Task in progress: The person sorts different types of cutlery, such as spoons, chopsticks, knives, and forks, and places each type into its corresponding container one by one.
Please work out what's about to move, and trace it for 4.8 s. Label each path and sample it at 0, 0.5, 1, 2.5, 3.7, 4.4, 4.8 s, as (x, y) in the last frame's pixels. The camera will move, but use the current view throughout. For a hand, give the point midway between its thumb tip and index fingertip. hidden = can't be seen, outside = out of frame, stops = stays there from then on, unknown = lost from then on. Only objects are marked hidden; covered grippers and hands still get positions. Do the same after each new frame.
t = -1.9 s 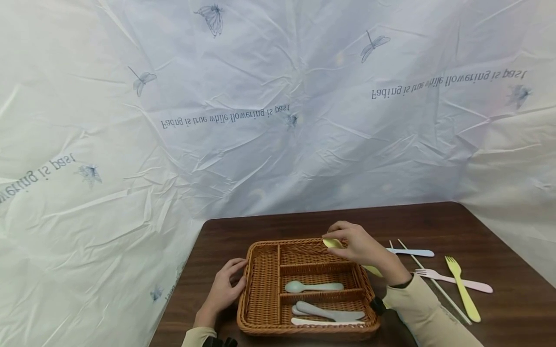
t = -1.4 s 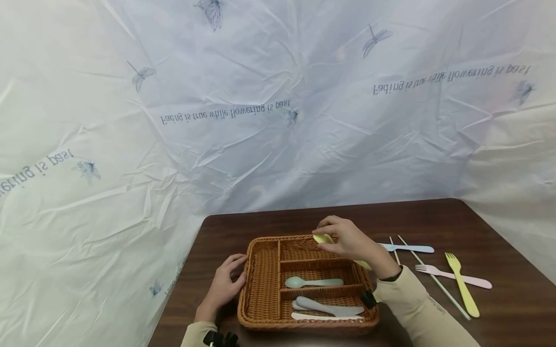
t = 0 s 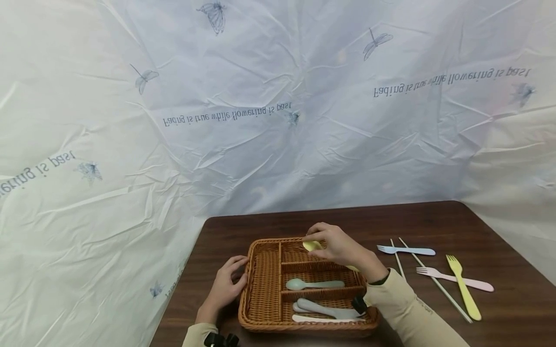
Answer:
yellow plastic spoon: (331, 256) (310, 287) stops
right hand: (307, 251) (308, 251) (312, 248) (345, 250) (367, 260) (384, 271) (388, 276)

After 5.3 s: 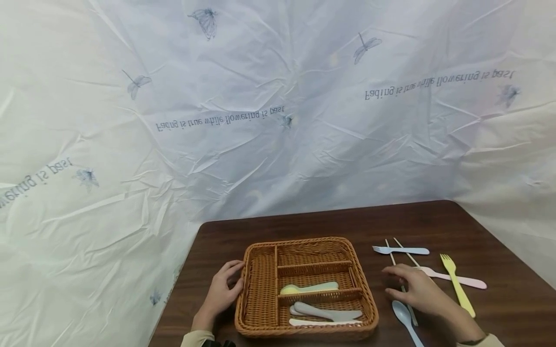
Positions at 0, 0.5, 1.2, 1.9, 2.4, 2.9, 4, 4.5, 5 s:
light blue plastic spoon: (409, 327) (409, 327) (410, 326) (412, 325) (416, 321) (416, 318) (403, 300) (394, 288) (382, 276)
pale green chopstick: (400, 280) (400, 280) (405, 283) (415, 297) stops
right hand: (388, 283) (387, 289) (393, 305) (401, 311) (402, 309) (399, 303) (380, 278) (371, 267) (360, 256)

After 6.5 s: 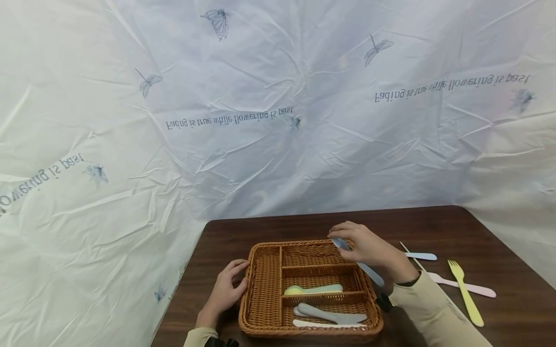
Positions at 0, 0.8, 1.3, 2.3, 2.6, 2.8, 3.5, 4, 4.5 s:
light blue plastic spoon: (359, 262) (346, 256) (339, 253) (330, 259) (322, 280) stops
right hand: (334, 246) (323, 242) (317, 241) (308, 252) (309, 255) (310, 253) (327, 244) (342, 238) (357, 234)

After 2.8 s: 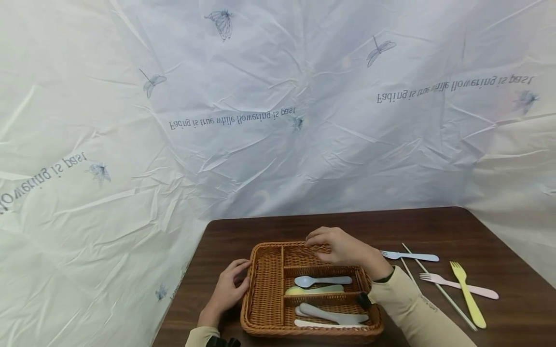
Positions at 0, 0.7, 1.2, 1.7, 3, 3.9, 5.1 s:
right hand: (311, 253) (329, 244) (344, 238) (359, 234) (384, 238) (390, 250) (394, 254)

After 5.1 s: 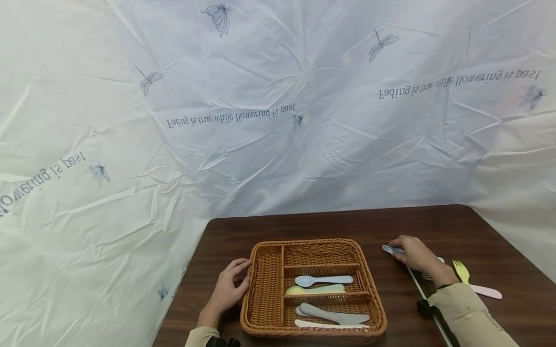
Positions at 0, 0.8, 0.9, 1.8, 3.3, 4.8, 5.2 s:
light blue plastic fork: (413, 254) (406, 249) (405, 248) (390, 241) (358, 238) (332, 240) (328, 241)
right hand: (395, 253) (388, 247) (386, 245) (372, 238) (340, 235) (314, 240) (310, 241)

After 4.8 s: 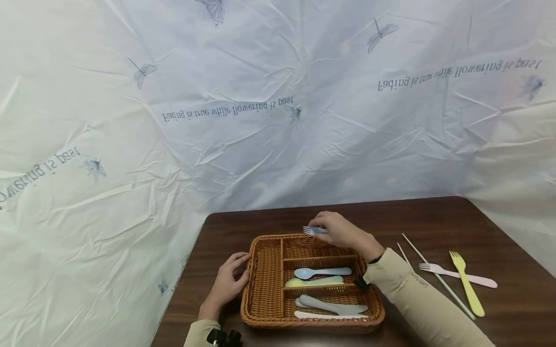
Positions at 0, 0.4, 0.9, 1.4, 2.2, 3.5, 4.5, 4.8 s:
light blue plastic fork: (331, 234) (328, 235) (314, 254) stops
right hand: (313, 234) (309, 235) (309, 236) (316, 234) (346, 227) (388, 226) (419, 236) (425, 237)

